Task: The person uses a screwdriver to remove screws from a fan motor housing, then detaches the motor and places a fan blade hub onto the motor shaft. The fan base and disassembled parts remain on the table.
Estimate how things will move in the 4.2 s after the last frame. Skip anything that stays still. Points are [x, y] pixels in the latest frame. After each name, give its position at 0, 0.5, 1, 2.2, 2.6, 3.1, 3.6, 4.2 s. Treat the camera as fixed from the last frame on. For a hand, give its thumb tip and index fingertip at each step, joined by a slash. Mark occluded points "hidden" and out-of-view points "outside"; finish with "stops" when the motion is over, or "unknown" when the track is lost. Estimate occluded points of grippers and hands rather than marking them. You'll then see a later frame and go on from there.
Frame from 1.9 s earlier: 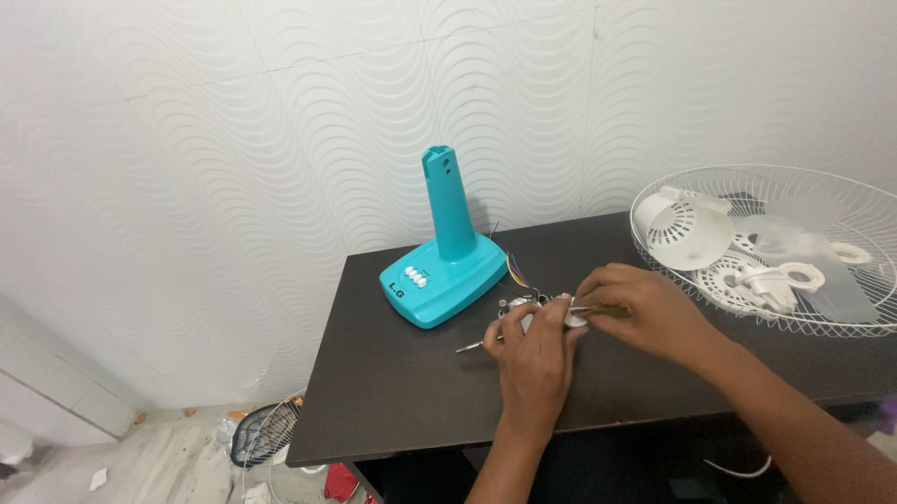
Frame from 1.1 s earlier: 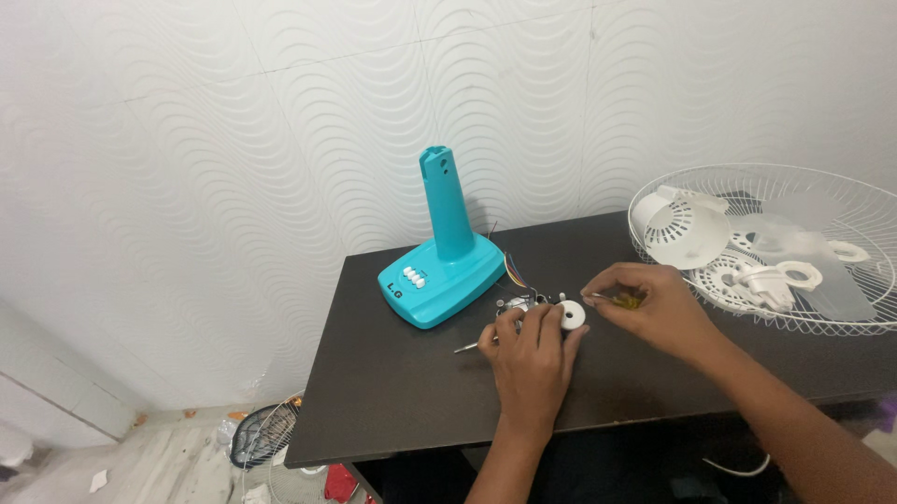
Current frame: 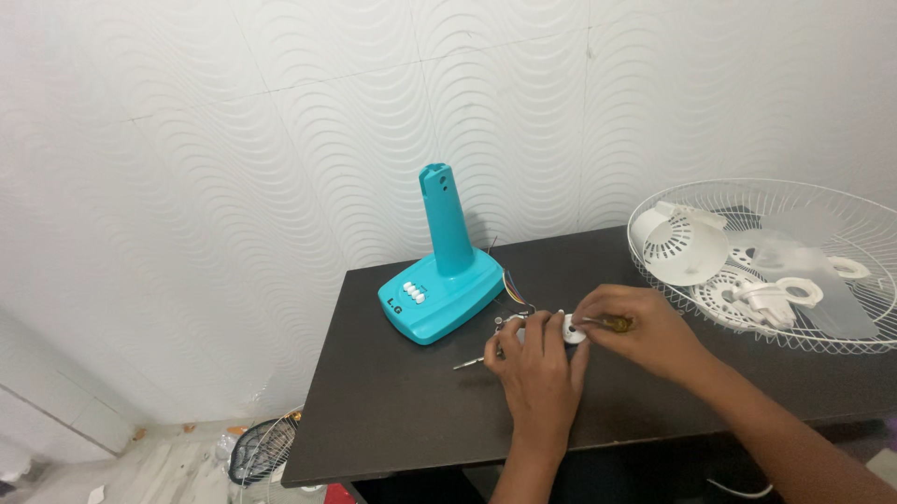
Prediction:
yellow-handled screwdriver: [607, 322] [600, 326] [592, 324] [590, 320] [590, 333] [585, 331] [599, 303] [602, 297]
right hand: [583, 331]/[574, 319] [583, 337]/[573, 321] [584, 337]/[571, 319] [574, 332]/[569, 320] [578, 339]/[571, 325] [577, 342]/[568, 324] [589, 326]/[586, 285] [615, 307]/[595, 271]

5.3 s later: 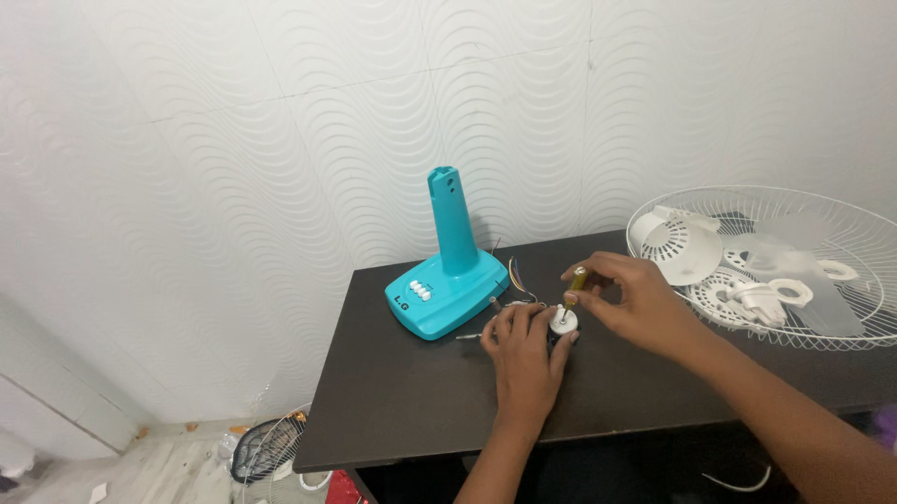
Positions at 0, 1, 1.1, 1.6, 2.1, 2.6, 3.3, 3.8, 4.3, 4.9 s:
yellow-handled screwdriver: [573, 291] [553, 298] [552, 296] [552, 297] [555, 293] [547, 299] [553, 290] [557, 287] stops
left hand: [576, 336]/[552, 311] [578, 339]/[553, 315] [578, 337]/[555, 314] [577, 336]/[554, 313] [575, 336]/[552, 310] [559, 295]/[543, 292] [565, 291]/[556, 282] [569, 281]/[562, 276] stops
right hand: [568, 297]/[565, 278] [544, 285]/[541, 270] [543, 283]/[536, 262] [543, 285]/[534, 272] [548, 283]/[539, 267] [542, 289]/[551, 273] [554, 284]/[549, 276] [560, 280]/[551, 268] [556, 275]/[567, 255] [566, 274]/[555, 247]

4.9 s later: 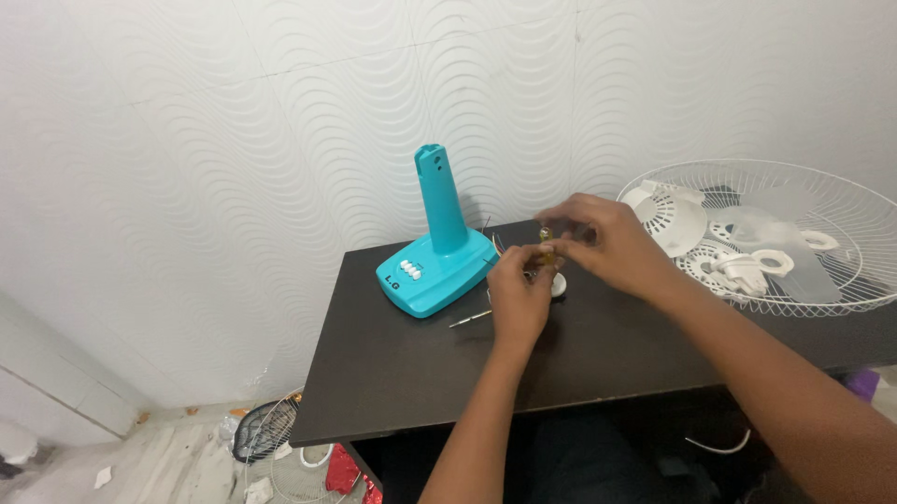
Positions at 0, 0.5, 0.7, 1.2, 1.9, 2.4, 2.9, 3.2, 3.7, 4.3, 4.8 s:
left hand: [558, 261]/[548, 249] [561, 261]/[543, 252] [551, 259]/[540, 253] [555, 255]/[541, 255] [553, 305]/[460, 273] [554, 315]/[496, 279] [553, 316]/[497, 280] [554, 314]/[499, 278] [555, 315]/[497, 280] [554, 313]/[497, 278] [555, 321]/[496, 278]
right hand: [553, 247]/[542, 220] [541, 239]/[540, 224] [538, 227]/[539, 212] [525, 236]/[540, 227] [552, 249]/[534, 230] [547, 246]/[544, 231] [545, 245]/[554, 225] [551, 243]/[539, 227] [548, 241]/[555, 228] [550, 247]/[539, 213] [546, 261]/[537, 247]

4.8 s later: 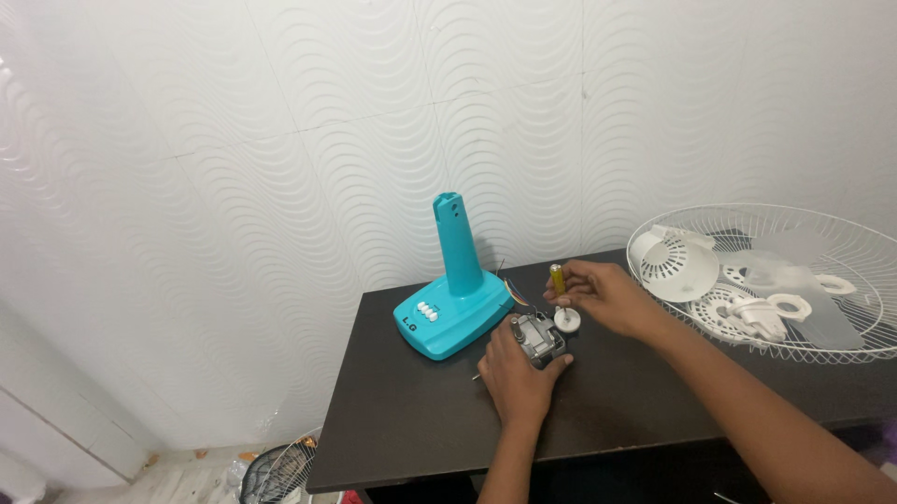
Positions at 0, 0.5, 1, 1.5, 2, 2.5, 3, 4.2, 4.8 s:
yellow-handled screwdriver: [559, 287] [568, 292] [574, 287] [591, 277] [587, 278] [576, 284] [567, 290] [559, 288] [558, 283]
left hand: [572, 361]/[512, 317] [569, 357]/[512, 316] [572, 360]/[514, 317] [584, 336]/[561, 305] [578, 328]/[564, 310] [579, 331]/[556, 283] [579, 328]/[554, 281] [573, 322]/[544, 304] [573, 320]/[547, 306]
right hand: [561, 301]/[552, 287] [565, 308]/[562, 300] [557, 304]/[561, 279] [585, 286]/[587, 240] [581, 280]/[583, 250] [573, 286]/[572, 254] [570, 279]/[552, 264] [544, 283]/[562, 271] [540, 276]/[566, 266]

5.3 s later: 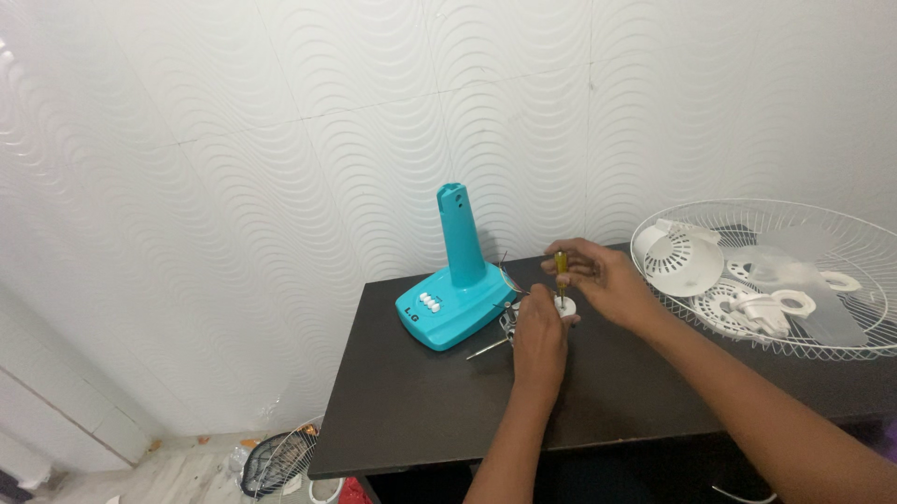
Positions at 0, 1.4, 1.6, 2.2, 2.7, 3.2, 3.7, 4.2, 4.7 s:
yellow-handled screwdriver: [562, 279] [629, 331] [619, 321] [621, 328] [617, 323] [610, 319] stops
metal fan motor with white gear wheel: [534, 322] [532, 328] [531, 326] [530, 329] [532, 327] [529, 330] [567, 326] [563, 338] [555, 342]
left hand: [577, 317]/[550, 303] [509, 336]/[484, 328] [532, 354]/[488, 307] [532, 363]/[490, 308] [529, 371]/[494, 311] [533, 372]/[498, 314] [523, 357]/[540, 340] [535, 364]/[506, 313] [541, 376]/[509, 311]
right hand: [561, 277]/[547, 252] [603, 319]/[607, 300] [601, 321]/[608, 301] [607, 339]/[606, 322] [613, 336]/[608, 323] [562, 343]/[573, 324] [542, 345]/[604, 296] [565, 366]/[565, 296] [570, 380]/[569, 311]

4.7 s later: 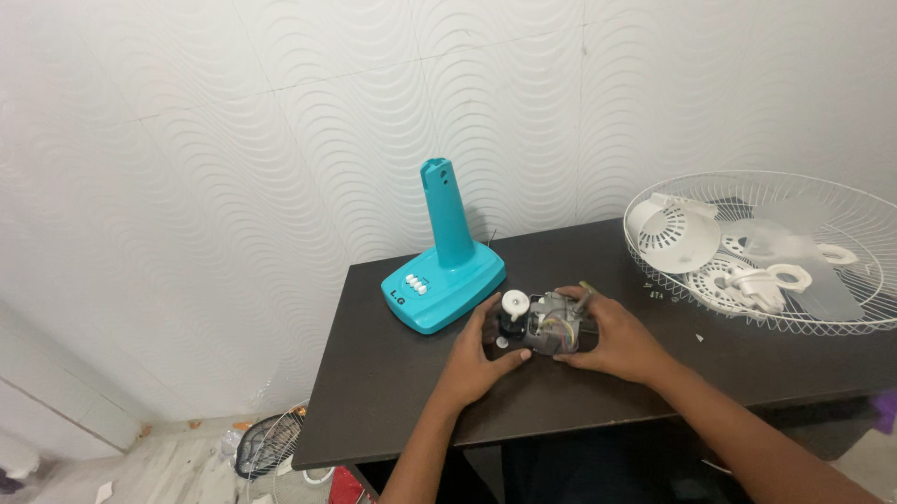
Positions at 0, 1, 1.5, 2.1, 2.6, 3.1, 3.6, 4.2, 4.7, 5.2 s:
metal fan motor with white gear wheel: [545, 322] [539, 329] [529, 327] [544, 322] [557, 320] [543, 324] [532, 324] [532, 320] [528, 322] [511, 315]
left hand: [531, 357]/[498, 292] [523, 343]/[515, 306] [532, 367]/[510, 304] [526, 363]/[514, 310] [527, 359]/[520, 307] [531, 350]/[464, 282] [546, 363]/[505, 286] [550, 360]/[507, 297] [542, 357]/[506, 301] [530, 348]/[500, 293]
right hand: [560, 360]/[560, 290] [553, 365]/[548, 296] [561, 349]/[555, 294] [580, 339]/[564, 295] [563, 349]/[564, 289] [588, 336]/[543, 291] [592, 332]/[554, 297] [651, 304]/[657, 289] [630, 291]/[633, 283] [577, 320]/[580, 310]

